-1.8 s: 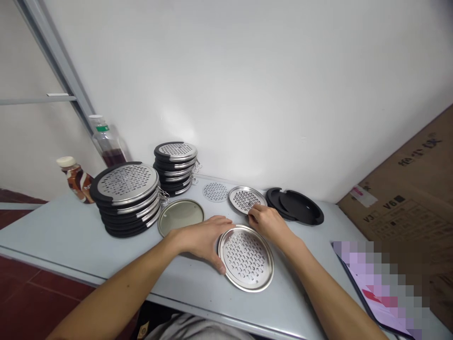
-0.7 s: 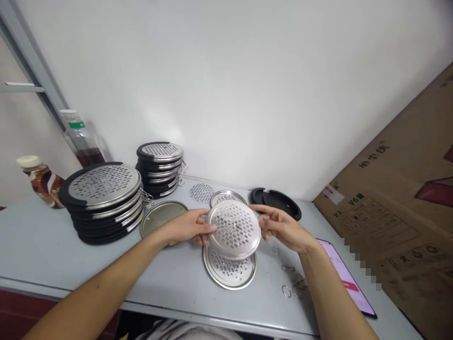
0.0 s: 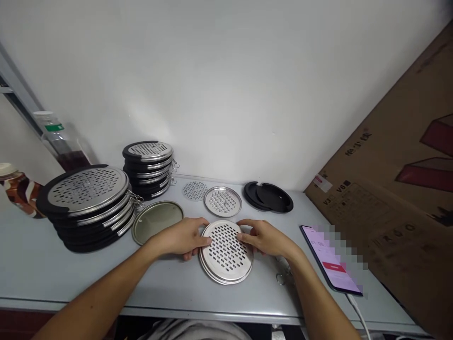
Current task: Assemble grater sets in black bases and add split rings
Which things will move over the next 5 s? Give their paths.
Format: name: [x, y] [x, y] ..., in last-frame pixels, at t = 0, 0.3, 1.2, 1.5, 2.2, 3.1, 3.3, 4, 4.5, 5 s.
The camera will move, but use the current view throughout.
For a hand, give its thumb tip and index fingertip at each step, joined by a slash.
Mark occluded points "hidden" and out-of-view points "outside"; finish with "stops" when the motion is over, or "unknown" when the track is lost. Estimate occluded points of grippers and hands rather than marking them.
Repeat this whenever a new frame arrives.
steel tray with mesh insert: [226, 280] [226, 280] [226, 280] [219, 280] [224, 279] [218, 276] [219, 278] [220, 278] [215, 272] [217, 281]
black plastic base: [274, 197] [274, 197] [274, 197] [274, 197] [274, 197] [291, 223] [296, 231] [266, 236] [252, 245] [245, 256]
left hand: [215, 240]/[212, 231] [210, 244]/[210, 233] [206, 250]/[211, 222] [207, 243]/[211, 222] [220, 267]/[229, 231] [203, 291]/[220, 224] [202, 288]/[219, 224] [206, 285]/[220, 225] [207, 282]/[220, 222] [214, 287]/[227, 233]
right hand: [239, 234]/[237, 228] [240, 248]/[236, 228] [236, 262]/[228, 224] [234, 255]/[228, 222] [291, 200]/[298, 197] unknown

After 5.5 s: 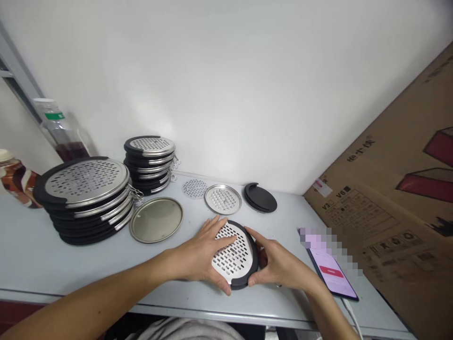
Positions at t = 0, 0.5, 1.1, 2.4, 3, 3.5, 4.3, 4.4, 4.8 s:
perforated steel lid: [231, 252] [226, 251] [217, 213] hidden hidden hidden hidden hidden hidden
black plastic base: [248, 263] [245, 261] [221, 231] [218, 249] stops
metal split ring: hidden hidden hidden [270, 239] [269, 231] [257, 227] [229, 217] [230, 214] [223, 221]
small metal clasp: hidden hidden hidden [286, 264] [282, 259] [275, 253] [225, 219] [224, 220] [220, 223]
left hand: [228, 300]/[237, 238] [207, 286]/[231, 240] [215, 215]/[209, 191] [213, 220]/[216, 214] [286, 265]/[281, 262] [271, 247]/[274, 249] [227, 217]/[227, 224] [226, 217]/[225, 224] [222, 217]/[221, 224]
right hand: [251, 287]/[244, 227] [251, 282]/[233, 225] [225, 265]/[229, 241] [269, 238]/[263, 228] [276, 239]/[267, 230] [271, 231]/[266, 224] [233, 216]/[227, 207] [234, 217]/[227, 209] [228, 228]/[217, 227]

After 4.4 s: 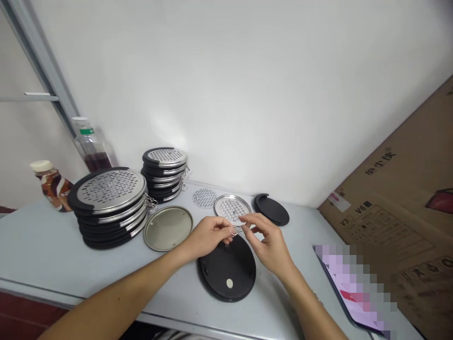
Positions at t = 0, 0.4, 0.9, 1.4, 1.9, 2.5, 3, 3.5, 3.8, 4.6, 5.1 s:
metal split ring: [241, 226] [234, 233] [235, 229] [236, 228] [232, 235] [235, 235] [234, 233] [233, 233] [234, 232] [235, 229] [234, 233]
left hand: [237, 230]/[236, 236] [232, 229]/[232, 236] [231, 227]/[231, 233] [233, 227]/[232, 233] [229, 228]/[227, 237] [235, 231]/[229, 238] [231, 224]/[227, 228] [234, 229]/[229, 228] [232, 233]/[225, 228] [231, 233]/[230, 229] [233, 232]/[236, 229]
right hand: [244, 229]/[238, 221] [239, 241]/[228, 239] [241, 234]/[233, 237] [241, 231]/[236, 233] [234, 237]/[233, 247] [239, 237]/[237, 249] [240, 235]/[233, 240] [237, 235]/[231, 234] [240, 234]/[237, 233] [243, 232]/[235, 225] [237, 236]/[231, 232]

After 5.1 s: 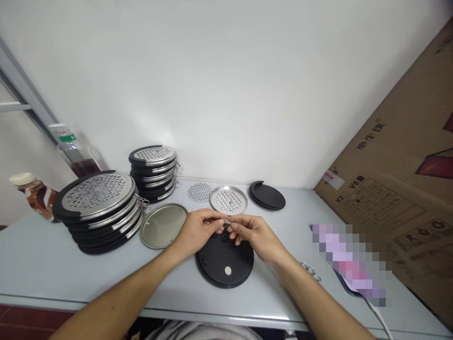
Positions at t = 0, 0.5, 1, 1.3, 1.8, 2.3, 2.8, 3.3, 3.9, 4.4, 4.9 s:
small metal clasp: [225, 222] [225, 224] [223, 223] [225, 224] hidden hidden hidden [212, 220] hidden hidden hidden
left hand: [226, 221]/[229, 218] [227, 223]/[228, 220] [229, 227]/[232, 221] [226, 226]/[232, 221] [224, 226]/[236, 223] [223, 226]/[236, 223] [224, 219]/[229, 219] [220, 219]/[225, 218] [218, 219]/[225, 218] [215, 221]/[221, 222] [215, 223]/[221, 224]
right hand: [230, 225]/[225, 223] [230, 230]/[224, 229] [230, 226]/[225, 227] [231, 224]/[225, 229] [232, 224]/[228, 235] [232, 226]/[230, 237] [225, 227]/[224, 229] [233, 221]/[228, 219] [232, 221]/[224, 218] [230, 223]/[222, 222] [232, 224]/[221, 223]

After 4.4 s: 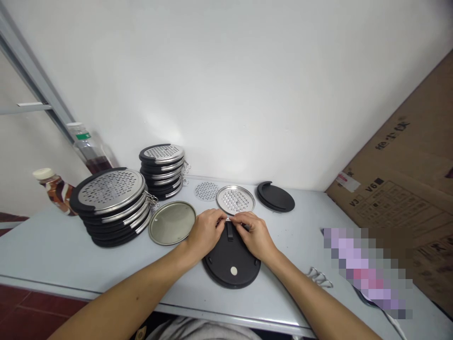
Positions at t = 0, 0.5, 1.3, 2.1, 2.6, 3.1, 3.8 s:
black plastic base: [231, 255] [231, 255] [231, 255] [231, 255] [231, 255] [237, 257] [243, 232]
metal split ring: [229, 219] [229, 221] [229, 221] [233, 222] [233, 218] [242, 223] hidden
small metal clasp: hidden hidden hidden hidden [240, 221] [249, 225] hidden
left hand: [222, 220]/[228, 221] [222, 222]/[229, 224] [223, 222]/[230, 224] [227, 222]/[238, 222] [227, 219]/[234, 211] [225, 318]/[245, 239] [239, 243]/[242, 221]
right hand: [238, 223]/[229, 221] [239, 224]/[228, 222] [238, 227]/[227, 225] [241, 226]/[232, 227] [245, 226]/[237, 218] [254, 227]/[250, 225] [254, 221]/[259, 233]

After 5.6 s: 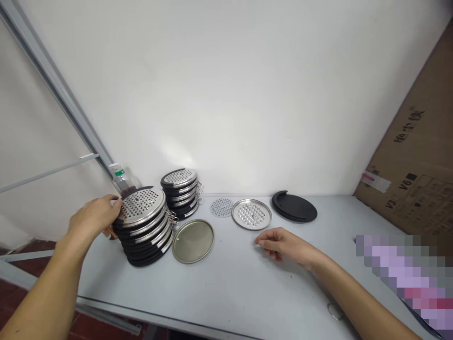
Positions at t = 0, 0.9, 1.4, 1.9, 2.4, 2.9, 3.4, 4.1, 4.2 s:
olive metal tray: [193, 241] [200, 244] [253, 267] stops
thin perforated mesh disc: [222, 207] [222, 207] [222, 207] [221, 219] [225, 225] [224, 223] [244, 261] [250, 268] [250, 268]
left hand: [125, 200]/[124, 200] [216, 238]/[213, 221] [253, 231]/[246, 212] [226, 231]/[221, 224] [229, 233]/[227, 217] [230, 230]/[226, 209] [244, 280]/[255, 243] [252, 294]/[260, 260] [253, 294]/[261, 260]
right hand: [259, 242]/[258, 248] [267, 229]/[265, 226] [273, 222]/[270, 216] [269, 231]/[266, 233] [269, 233]/[265, 235] [268, 234]/[263, 235] [267, 233]/[264, 234] [264, 238]/[260, 240] [264, 239]/[259, 242]

